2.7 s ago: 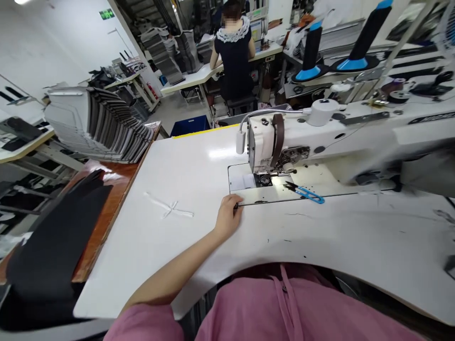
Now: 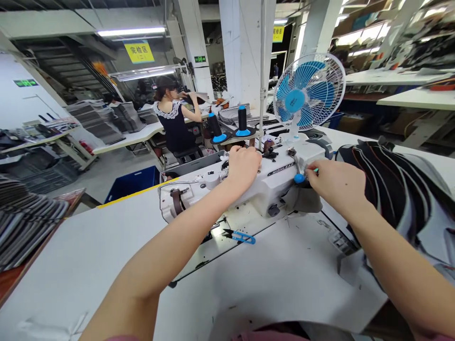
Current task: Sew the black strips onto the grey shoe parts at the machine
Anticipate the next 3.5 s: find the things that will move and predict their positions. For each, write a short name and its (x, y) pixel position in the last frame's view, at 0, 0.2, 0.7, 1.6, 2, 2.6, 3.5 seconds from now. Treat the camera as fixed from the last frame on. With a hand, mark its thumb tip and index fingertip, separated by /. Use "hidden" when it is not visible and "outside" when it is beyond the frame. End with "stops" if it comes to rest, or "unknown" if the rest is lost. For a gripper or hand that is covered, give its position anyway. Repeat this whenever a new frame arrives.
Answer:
left hand: (258, 163)/(256, 167) (260, 167)/(258, 168) (200, 282)/(212, 272) (219, 279)/(231, 272) (232, 287)/(238, 279) (239, 281)/(242, 276) (271, 192)/(273, 196)
right hand: (312, 171)/(311, 173) (294, 168)/(294, 171) (256, 158)/(258, 161) (255, 157)/(257, 161) (254, 158)/(257, 162) (255, 156)/(258, 161) (259, 157)/(260, 160)

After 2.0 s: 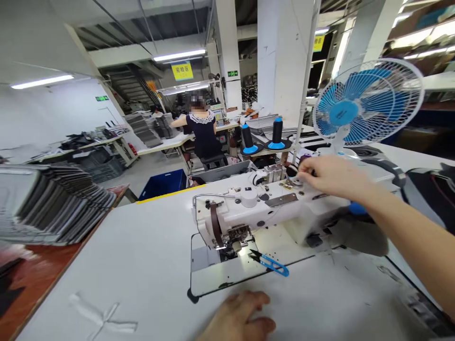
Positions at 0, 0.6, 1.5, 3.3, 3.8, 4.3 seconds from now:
left hand: (264, 330)/(271, 321) (271, 324)/(274, 317) (326, 225)/(326, 229) unknown
right hand: (298, 178)/(301, 182) (299, 176)/(300, 180) (306, 178)/(305, 181) (301, 178)/(299, 180) (305, 174)/(300, 176) (308, 176)/(288, 173)

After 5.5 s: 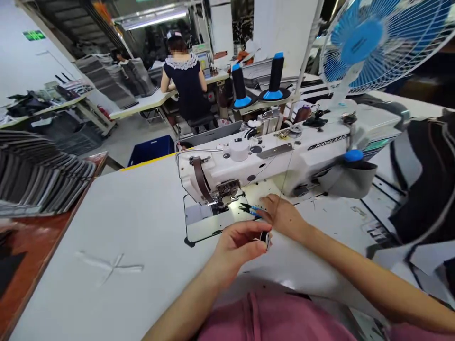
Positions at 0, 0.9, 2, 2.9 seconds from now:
blue thread snips: (257, 212) (319, 141) (288, 213) (288, 213)
bobbin wound with black thread: (266, 240) (312, 257) (223, 229) hidden
left hand: (268, 243)/(269, 226) (316, 273)/(321, 240) (224, 231)/(228, 222) (217, 217)/(220, 211)
right hand: (262, 206)/(263, 201) (305, 143)/(314, 128) (226, 224)/(229, 232) (234, 211)/(228, 206)

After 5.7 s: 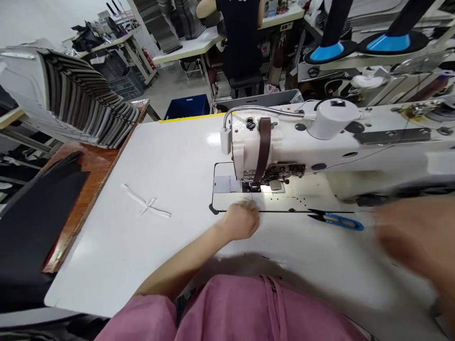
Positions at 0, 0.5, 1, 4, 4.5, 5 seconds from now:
stack of black fabric strips: (32, 223) (32, 223) (32, 223) outside (41, 232) (78, 231)
left hand: (256, 220)/(250, 219) (252, 215)/(253, 220) (254, 216)/(257, 219) (58, 209)/(21, 207) unknown

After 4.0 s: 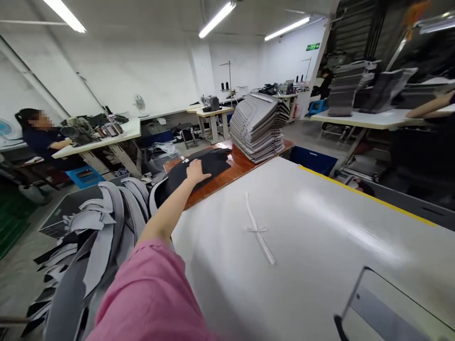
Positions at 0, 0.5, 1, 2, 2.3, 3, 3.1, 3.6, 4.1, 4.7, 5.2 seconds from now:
stack of black fabric strips: (198, 172) (207, 188) (217, 204) (306, 259) stops
grey and black shoe part with orange piping: hidden hidden hidden (317, 317) (315, 316) (318, 336) (320, 327) outside outside outside outside
single black fabric strip: hidden hidden hidden hidden hidden (277, 231) (285, 245) (304, 256) (295, 255) (303, 258) (316, 256)

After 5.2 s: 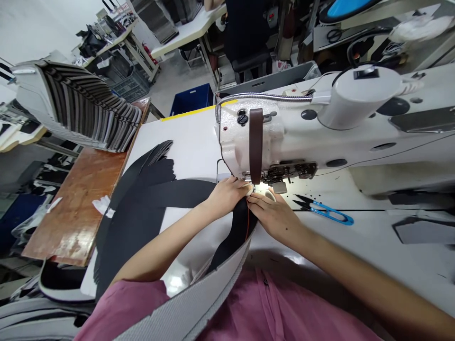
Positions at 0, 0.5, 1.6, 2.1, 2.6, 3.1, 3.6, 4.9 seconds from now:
grey and black shoe part with orange piping: (233, 244) (239, 246) (228, 259) (233, 245) (241, 240) (247, 230) (251, 216) (209, 129)
single black fabric strip: (174, 193) (175, 193) (192, 196) (196, 205) (196, 206) (221, 228) hidden hidden
left hand: (244, 193)/(249, 190) (235, 194)/(246, 192) (245, 201)/(248, 194) (245, 205)/(250, 197) (244, 205)/(248, 199) (243, 208)/(249, 202) (245, 209)/(251, 200) (242, 184)/(243, 187)
right hand: (258, 209)/(246, 206) (260, 213)/(247, 207) (255, 218)/(247, 203) (253, 220)/(245, 207) (253, 219)/(247, 208) (252, 222)/(246, 211) (253, 221)/(247, 209) (249, 210)/(240, 199)

